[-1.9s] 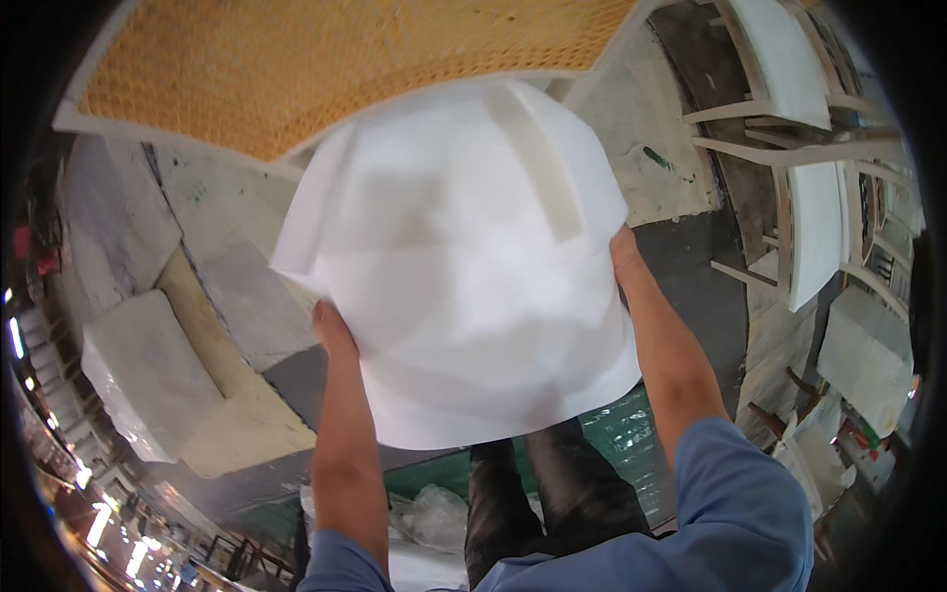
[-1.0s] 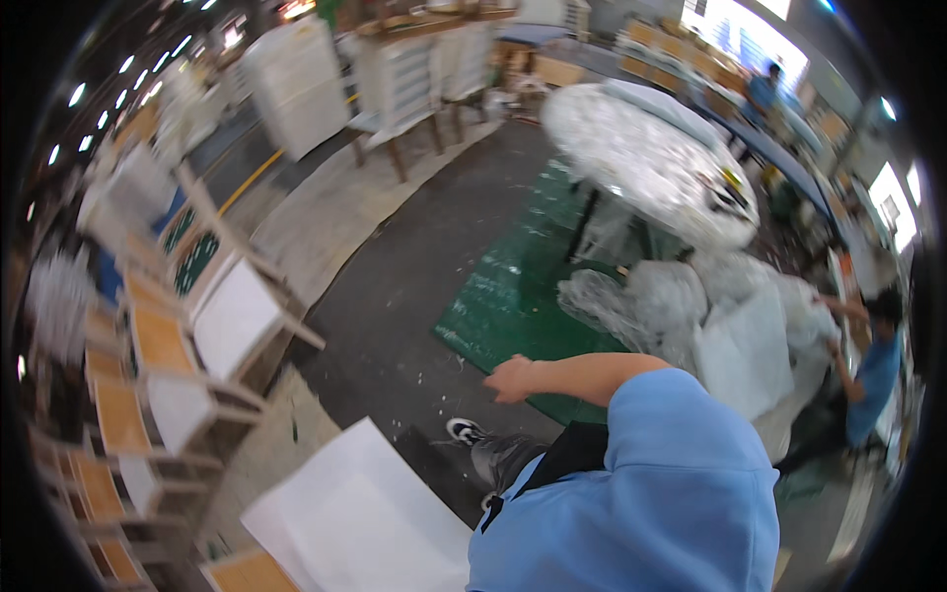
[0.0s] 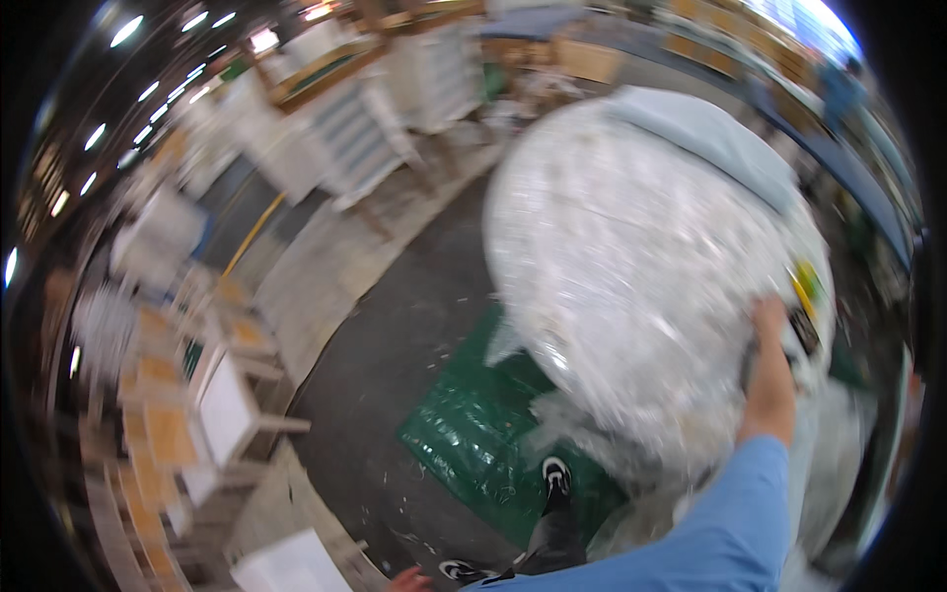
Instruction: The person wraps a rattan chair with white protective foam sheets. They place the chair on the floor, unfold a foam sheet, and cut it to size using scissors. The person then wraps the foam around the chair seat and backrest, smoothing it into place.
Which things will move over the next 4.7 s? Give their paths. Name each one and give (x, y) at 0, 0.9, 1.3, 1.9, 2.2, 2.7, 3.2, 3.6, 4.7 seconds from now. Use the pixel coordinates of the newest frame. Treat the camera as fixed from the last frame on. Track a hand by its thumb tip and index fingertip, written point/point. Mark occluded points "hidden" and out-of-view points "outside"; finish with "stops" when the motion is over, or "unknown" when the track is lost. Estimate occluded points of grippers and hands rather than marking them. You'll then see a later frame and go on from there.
white foam sheet: (293, 568) (293, 568) (293, 568) (293, 568) (293, 568) (321, 589) (341, 580) (350, 578) (356, 572)
red-handled scissors: (772, 300) (494, 388) (342, 544) (239, 543) (252, 575) (261, 581) outside outside outside
left hand: (419, 577)/(418, 568) outside outside outside outside outside outside outside outside
right hand: (730, 303)/(742, 300) (475, 379)/(479, 375) (350, 561)/(343, 542) (250, 558)/(244, 546) (262, 588)/(257, 577) (274, 591)/(268, 584) outside outside outside

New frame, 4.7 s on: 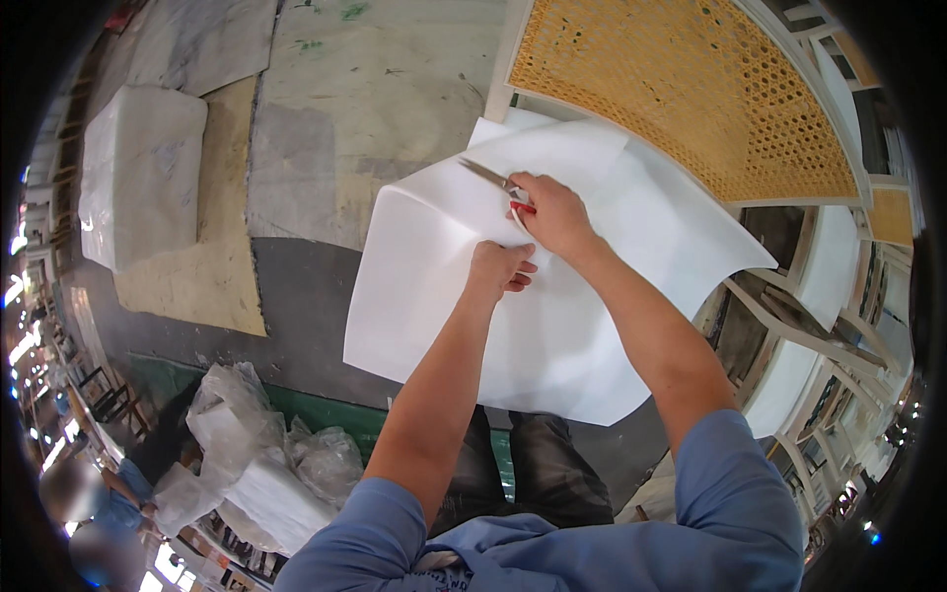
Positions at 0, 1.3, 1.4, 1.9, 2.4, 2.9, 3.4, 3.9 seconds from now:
red-handled scissors: (506, 186) (563, 294) (561, 293) (564, 290) (564, 279) (561, 266) (564, 271) (559, 245)
left hand: (534, 245)/(524, 259) (535, 237)/(531, 248) (534, 238)/(531, 248) (537, 236)/(533, 243) stops
right hand: (512, 206)/(512, 179) (555, 299)/(551, 302) (553, 298)/(550, 302) (549, 298)/(551, 295) (551, 287)/(551, 286) (547, 280)/(552, 275) (551, 273)/(554, 280) (544, 253)/(552, 255)

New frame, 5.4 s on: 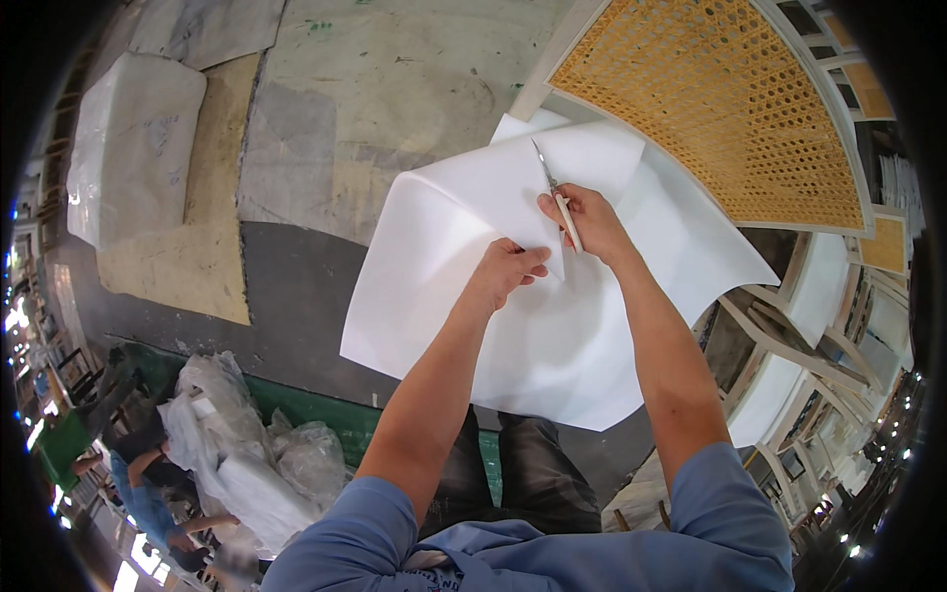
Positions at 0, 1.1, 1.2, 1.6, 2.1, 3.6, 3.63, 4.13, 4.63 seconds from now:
white foam sheet: (545, 281) (544, 249) (543, 253) (543, 241) (556, 237) (572, 296) (573, 295) (567, 287) (563, 286)
red-handled scissors: (555, 192) (568, 291) (568, 291) (568, 291) (568, 291) (697, 340) (706, 323) (681, 242) (679, 244)
left hand: (550, 249)/(545, 251) (517, 162)/(520, 125) (522, 163)/(526, 126) (534, 156)/(541, 125) (529, 162)/(510, 122) (612, 258)/(601, 253) (613, 260)/(601, 255) (600, 280)/(584, 278) (590, 267)/(577, 269)
right hand: (537, 199)/(553, 213) (565, 171)/(580, 133) (560, 156)/(569, 131) (569, 82)/(577, 80) (536, 124)/(537, 109) (684, 328)/(687, 319) (693, 310)/(695, 301) (669, 228)/(675, 233) (669, 230)/(673, 236)

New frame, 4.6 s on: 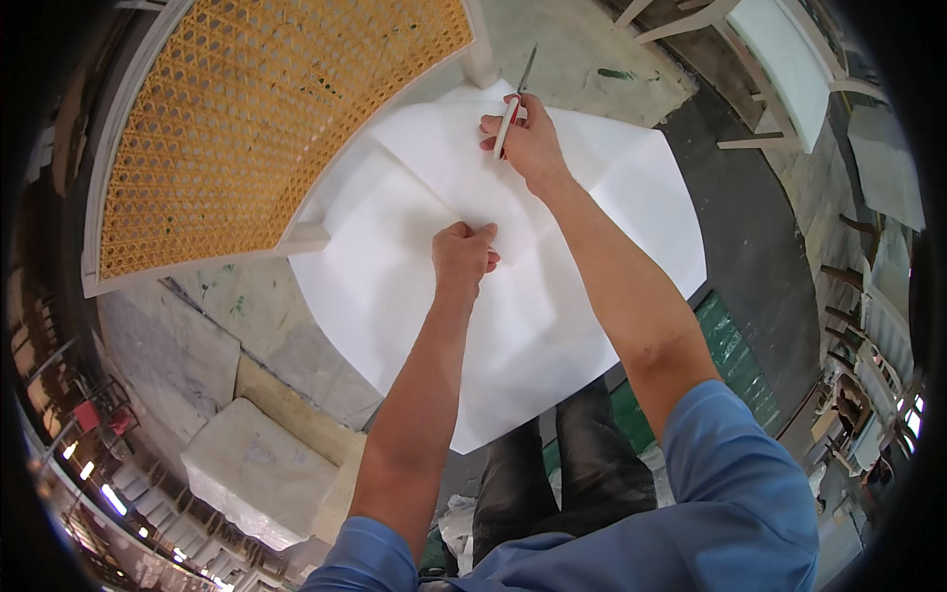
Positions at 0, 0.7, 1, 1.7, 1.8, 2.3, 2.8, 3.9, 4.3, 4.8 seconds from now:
white foam sheet: (500, 263) (496, 268) (488, 274) (501, 276) (501, 274) (498, 274) (496, 280) stops
red-handled scissors: (515, 101) (500, 104) (519, 158) (541, 176) (556, 192) (527, 314) (523, 308) (524, 286) (526, 260) (519, 269)
left hand: (496, 223)/(492, 239) (497, 238)/(490, 191) (491, 237)/(488, 194) (507, 234)/(487, 244) (502, 233)/(484, 242) (507, 223)/(492, 231) (504, 227)/(491, 235) (505, 230)/(491, 239) (508, 233)/(493, 241) (498, 227)/(487, 234)
right hand: (482, 118)/(508, 100) (472, 119)/(491, 108) (494, 173)/(516, 156) (514, 196)/(531, 175) (522, 223)/(537, 195) (512, 315)/(511, 318) (507, 302)/(506, 305) (510, 280)/(508, 285) (508, 254)/(512, 264) (507, 253)/(507, 271)

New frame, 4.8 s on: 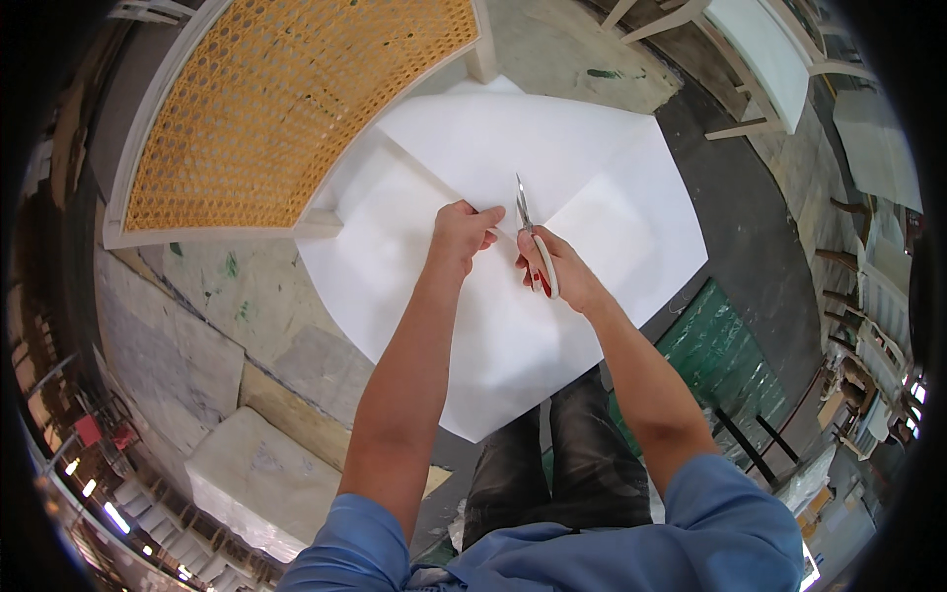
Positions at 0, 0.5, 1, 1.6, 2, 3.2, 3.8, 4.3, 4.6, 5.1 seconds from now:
white foam sheet: (500, 259) (502, 258) (501, 259) (500, 257) (521, 221) (534, 188) (517, 200) (518, 205) (522, 202) (507, 214)
red-handled scissors: (531, 232) (533, 198) (531, 168) (529, 146) (529, 280) stops
left hand: (507, 207)/(496, 215) (514, 210)/(503, 219) (512, 217)/(508, 218) (512, 215)/(506, 216) (465, 105)/(484, 105) (496, 114)/(467, 86) (482, 88)/(462, 79) (460, 90)/(451, 86) (467, 87)/(458, 85) (466, 94)/(451, 89)
right hand: (518, 226)/(517, 248) (515, 195)/(520, 221) (509, 162)/(521, 193) (507, 145)/(520, 170) (526, 305)/(539, 276) (436, 89)/(433, 88) (498, 87)/(498, 80) (487, 92)/(492, 83) (502, 94)/(504, 83) (451, 61)/(476, 73)

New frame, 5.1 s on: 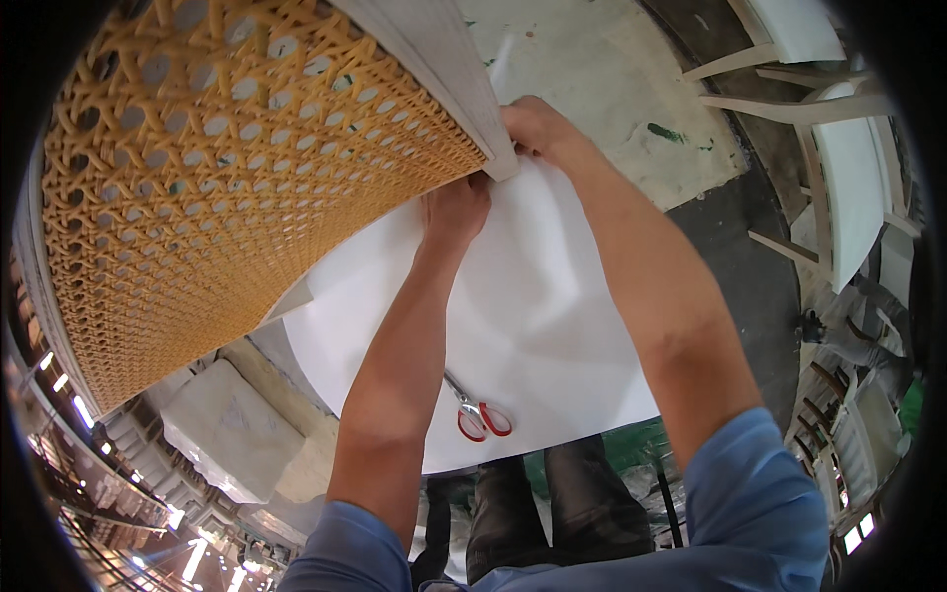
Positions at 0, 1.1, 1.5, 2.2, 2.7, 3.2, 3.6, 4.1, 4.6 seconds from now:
white foam sheet: (491, 314) (468, 333) (450, 345) (450, 345) (450, 345) (450, 345) (450, 345) hidden hidden
red-handled scissors: (472, 408) (472, 408) (472, 408) (472, 408) (468, 398) (500, 407) (511, 579) outside outside
left hand: (481, 166)/(467, 149) (472, 229)/(452, 196) (403, 323)/(375, 294) (415, 383)/(389, 358) (521, 462)/(491, 441) (545, 565)/(534, 554) outside outside outside
right hand: (472, 121)/(503, 139) (552, 131)/(551, 126) (458, 262)/(444, 227) (511, 212)/(533, 163) (486, 415)/(466, 368) (507, 412)/(485, 373) (438, 540)/(434, 518) outside outside

